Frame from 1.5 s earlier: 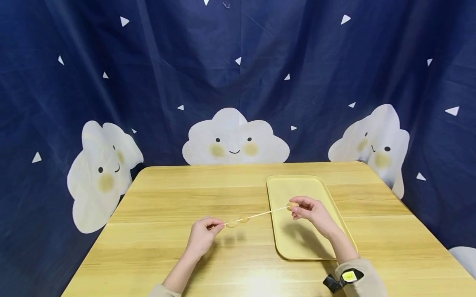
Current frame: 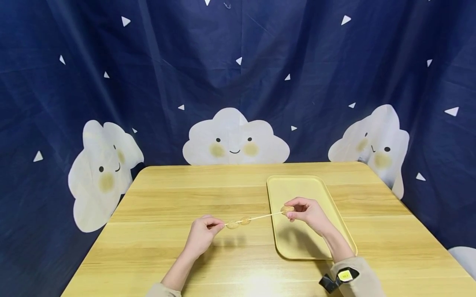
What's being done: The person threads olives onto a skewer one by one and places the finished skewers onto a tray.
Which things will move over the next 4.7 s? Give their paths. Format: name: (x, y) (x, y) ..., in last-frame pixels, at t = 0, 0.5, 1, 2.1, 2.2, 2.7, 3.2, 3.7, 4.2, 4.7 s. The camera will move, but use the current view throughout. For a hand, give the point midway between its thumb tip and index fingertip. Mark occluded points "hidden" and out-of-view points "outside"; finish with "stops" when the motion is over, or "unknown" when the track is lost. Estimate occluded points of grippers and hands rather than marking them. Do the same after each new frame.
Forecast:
yellow-brown olive: (287, 210) (287, 210) (286, 205) (281, 203) (281, 203) (282, 202) (278, 203) (274, 205) (270, 207) (269, 208)
right hand: (285, 212) (284, 212) (284, 206) (281, 203) (282, 202) (283, 201) (279, 202) (274, 204) (269, 206) (268, 207)

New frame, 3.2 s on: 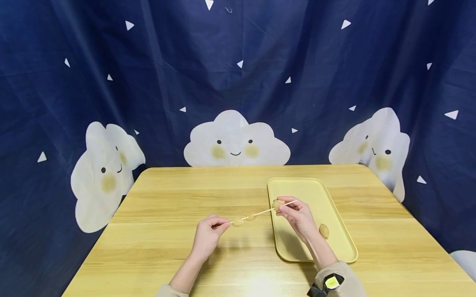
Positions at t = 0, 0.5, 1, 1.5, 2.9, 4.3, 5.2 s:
yellow-brown olive: (278, 205) (274, 206) (270, 208) (269, 209) (262, 210) (270, 214) (265, 214)
right hand: (279, 204) (274, 205) (270, 207) (268, 208) (307, 201) (322, 229) (317, 223)

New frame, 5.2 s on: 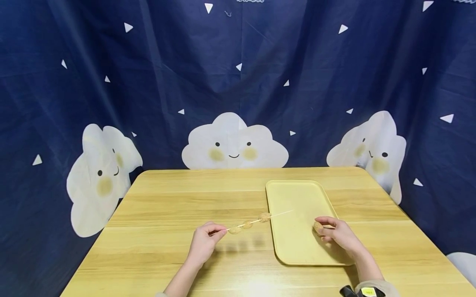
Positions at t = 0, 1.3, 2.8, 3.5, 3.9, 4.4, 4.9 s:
wooden skewer with olives: (251, 223) (250, 222) (244, 222) (241, 226) stops
yellow-brown olive: (265, 217) (263, 216) (258, 217) (254, 220) stops
yellow-brown olive: (318, 229) (304, 218) (289, 217) stops
left hand: (226, 232) (224, 232) (218, 233) (215, 236) stops
right hand: (316, 226) (303, 219) (287, 218) (287, 218) (290, 219) stops

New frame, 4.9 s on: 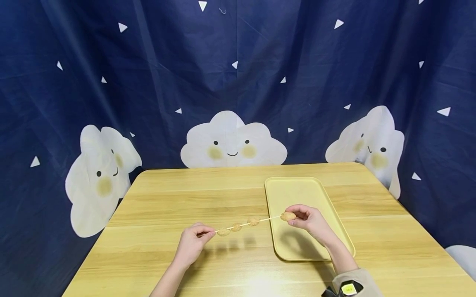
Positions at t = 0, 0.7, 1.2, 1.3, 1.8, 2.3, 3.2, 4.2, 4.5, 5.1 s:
wooden skewer with olives: (241, 225) (243, 225) (242, 224) (242, 224) (243, 224) (244, 223) (245, 223) (248, 225) (248, 226) (254, 232)
yellow-brown olive: (254, 221) (255, 221) (255, 220) (256, 220) (256, 220) (257, 219) (258, 220) (260, 220) (260, 221) (266, 223)
yellow-brown olive: (288, 216) (287, 216) (285, 216) (285, 215) (283, 216) stops
left hand: (214, 235) (215, 234) (214, 234) (215, 234) (216, 233) (218, 233) (219, 233) (222, 234) (222, 236) (233, 253)
right hand: (286, 218) (286, 216) (284, 216) (284, 216) (281, 216) (279, 216) (276, 217) (277, 217) (276, 216) (280, 214)

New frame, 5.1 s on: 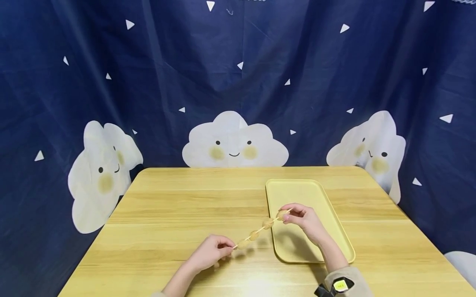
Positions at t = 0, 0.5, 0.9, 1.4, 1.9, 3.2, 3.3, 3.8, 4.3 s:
wooden skewer with olives: (256, 233) (265, 237) (273, 237) (273, 226) (274, 214) (296, 214) (297, 215) (297, 219) (298, 219)
yellow-brown olive: (268, 224) (277, 224) (282, 223) (279, 212) (278, 199) (293, 198) (294, 199) stops
yellow-brown olive: (283, 215) (289, 214) (292, 211) (286, 200) (283, 188) (293, 188) (294, 189) (292, 192) (292, 193)
left hand: (234, 253) (247, 263) (257, 265) (263, 253) (268, 238) (301, 231) stops
right hand: (282, 215) (289, 214) (294, 211) (314, 216) (342, 231) (344, 246) (344, 246) (344, 244) (348, 247)

